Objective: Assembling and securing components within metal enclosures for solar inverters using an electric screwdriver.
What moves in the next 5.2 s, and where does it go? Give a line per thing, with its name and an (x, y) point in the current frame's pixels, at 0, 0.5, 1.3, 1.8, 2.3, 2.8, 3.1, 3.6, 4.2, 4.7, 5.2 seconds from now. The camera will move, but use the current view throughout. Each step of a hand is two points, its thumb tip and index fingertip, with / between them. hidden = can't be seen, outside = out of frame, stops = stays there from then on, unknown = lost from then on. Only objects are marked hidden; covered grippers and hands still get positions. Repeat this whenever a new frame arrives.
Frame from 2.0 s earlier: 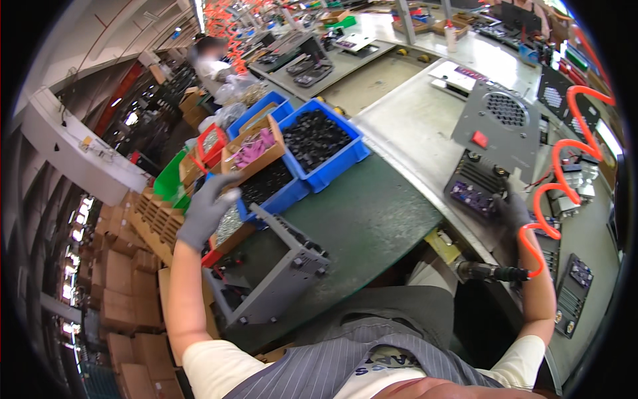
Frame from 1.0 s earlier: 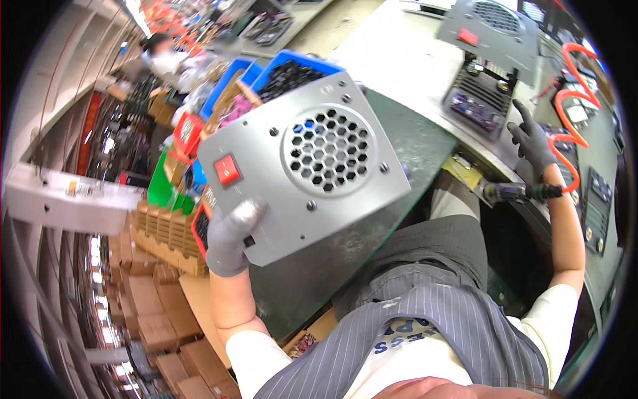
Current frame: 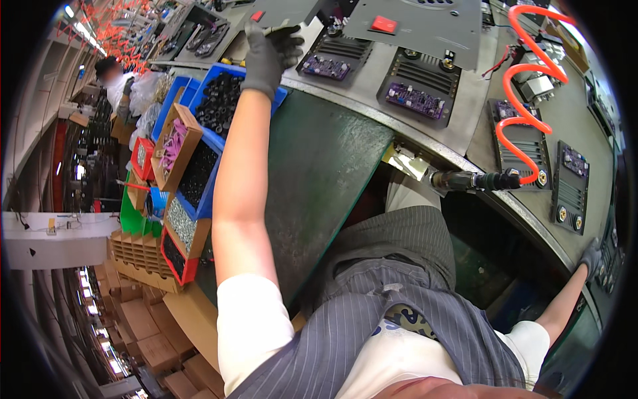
grey enclosure with red switch and fan grille: (314, 35) (244, 38) stops
black front panel with purple circuit board: (570, 188) (570, 188) (570, 188) (570, 188) (570, 188) (436, 85) (455, 94) stops
black front panel with purple circuit board: (521, 145) (521, 145) (521, 145) (521, 145) (521, 145) (359, 62) (388, 67) stops
left hand: (258, 23)/(293, 30) (298, 153)/(298, 137) (403, 120)/(396, 95) (414, 124)/(414, 96) (391, 110)/(389, 95) (375, 98)/(372, 84) (394, 104)/(396, 97) (373, 99)/(371, 86) (373, 97)/(372, 87) (375, 100)/(376, 92) (288, 195)/(291, 185)
right hand: (596, 236)/(600, 251) (596, 257)/(597, 272) (590, 248)/(589, 261) (565, 203)/(569, 210) (488, 109)/(491, 99) (467, 106)/(470, 90) (480, 121)/(484, 106) (570, 177)/(570, 176) (553, 178)/(557, 176) (512, 140)/(510, 128) (518, 134)/(516, 124)

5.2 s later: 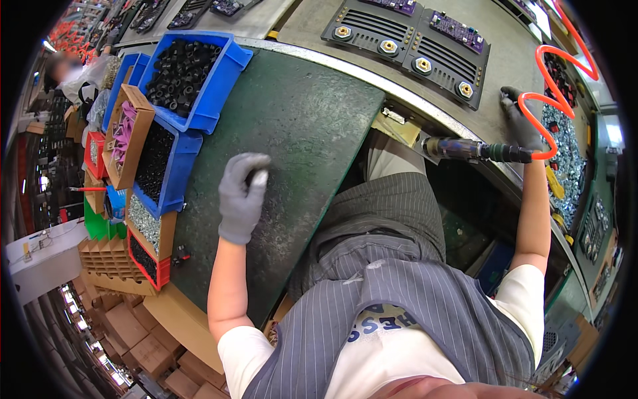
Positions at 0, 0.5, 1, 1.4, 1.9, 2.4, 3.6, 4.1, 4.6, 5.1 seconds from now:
pink-sleeved metal busbar: hidden hidden hidden hidden hidden hidden (276, 127) (242, 107) (375, 14) hidden
left hand: (262, 173)/(264, 161) (255, 201)/(255, 190) (141, 160)/(137, 154) (138, 123)/(125, 132) (128, 132)/(122, 138) (132, 136)/(122, 143) (281, 149)/(266, 133) (237, 121)/(232, 119) (380, 19)/(365, 16) (385, 10)/(369, 9)
right hand: (508, 103)/(505, 92) (524, 96)/(510, 83) (516, 84)/(505, 77) (519, 87)/(508, 79) (522, 89)/(511, 82) (518, 90)/(507, 81) (522, 93)/(512, 80) (507, 83)/(491, 65) (414, 42)/(397, 30) (391, 43)/(382, 39)

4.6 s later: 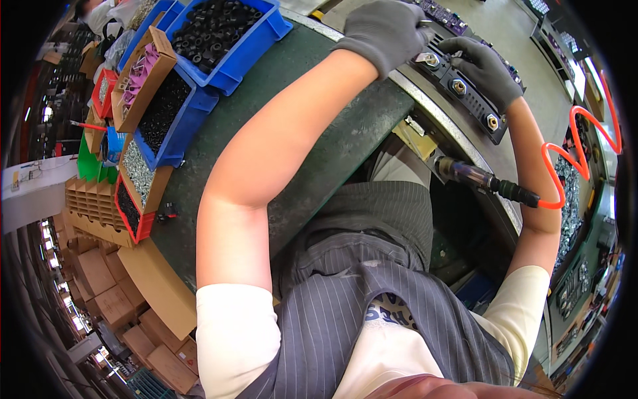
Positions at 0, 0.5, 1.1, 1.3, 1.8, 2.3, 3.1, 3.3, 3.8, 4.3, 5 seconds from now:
pink-sleeved metal busbar: (427, 24) hidden hidden hidden hidden (455, 41) stops
pink-sleeved metal busbar: hidden hidden hidden hidden (292, 121) (381, 88) hidden hidden hidden (505, 99) (508, 99)
left hand: (433, 31)/(418, 23) (440, 25)/(424, 18) (446, 20)/(432, 11) (404, 22)/outside (292, 138)/(274, 128) (358, 93)/(352, 89) (506, 106)/(496, 91) (510, 108)/(501, 93) (513, 102)/(505, 94) (440, 81)/(433, 57) (398, 106)/(402, 64)
right hand: (455, 62)/(442, 46) (433, 57)/(425, 50) (445, 52)/(448, 44) (437, 58)/(436, 46) (438, 50)/(444, 53) (516, 103)/(510, 99) (505, 129)/(499, 116) (502, 127)/(497, 115) (504, 117)/(505, 112) (498, 114)/(504, 114) (492, 132)/(498, 109)

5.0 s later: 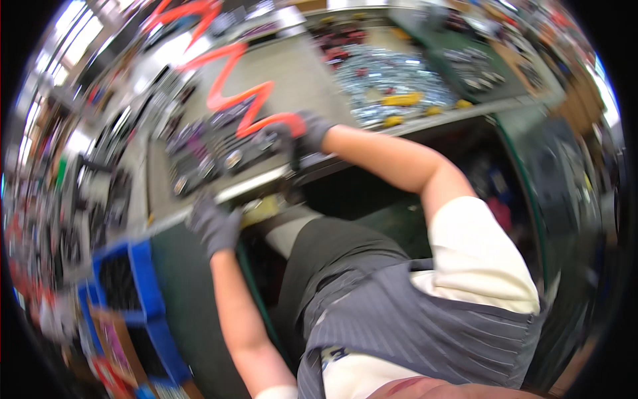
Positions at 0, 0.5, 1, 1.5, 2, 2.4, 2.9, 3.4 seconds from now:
grey bent metal enclosure shell: hidden (555, 156) (551, 160) (541, 145) (527, 150) (459, 90) (168, 300) outside
grey bent metal enclosure shell: hidden hidden hidden hidden hidden (461, 144) (265, 301) (225, 294)
left hand: (236, 209)/(208, 189) (228, 212)/(210, 191) (221, 216)/(207, 193) (221, 214)/(207, 191) (228, 211)/(212, 190) (235, 210)/(221, 195) (195, 339)/(200, 298) outside
right hand: (280, 142)/(264, 129) (529, 127)/(537, 116) (545, 148)/(557, 137) (542, 129)/(548, 136) (534, 128)/(530, 135) (510, 115)/(493, 108) (305, 263)/(295, 273) (237, 252)/(230, 251)

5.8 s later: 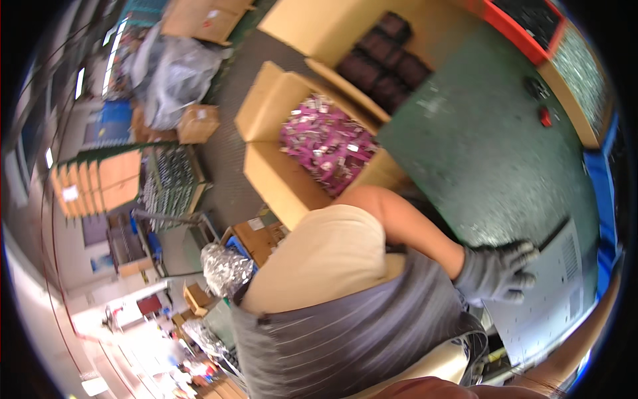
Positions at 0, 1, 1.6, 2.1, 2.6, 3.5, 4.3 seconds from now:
handful of black rubber feet: hidden hidden hidden hidden hidden (554, 280) (552, 267)
left hand: (484, 308)/(521, 301) (486, 308)/(522, 298) (487, 305)/(523, 298) (485, 304)/(522, 298) (480, 304)/(522, 291) (537, 282)/(579, 268) (532, 272)/(559, 265)

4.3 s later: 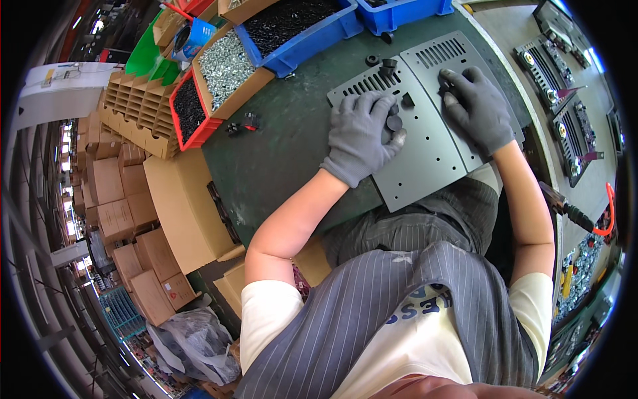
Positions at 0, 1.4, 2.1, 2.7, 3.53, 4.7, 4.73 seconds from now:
handful of black rubber feet: (397, 105) (386, 111) stops
power screwdriver with orange coiled hose: (568, 210) (568, 210) (568, 210) (568, 210) (543, 184) (596, 213) (596, 212)
handful of small silver screws: hidden hidden hidden hidden (232, 63) (211, 75) (215, 76)
left hand: (399, 136)/(390, 97) outside (362, 137)/(351, 118) (300, 86)/(292, 76) (241, 67)/(240, 63) (193, 67)/(196, 57) (195, 68)/(199, 60)
right hand: (452, 96)/(447, 73) outside (425, 104)/(414, 86) (480, 181)/(464, 165) (535, 199)/(545, 181) (603, 243)/(615, 187) (601, 241)/(611, 183)

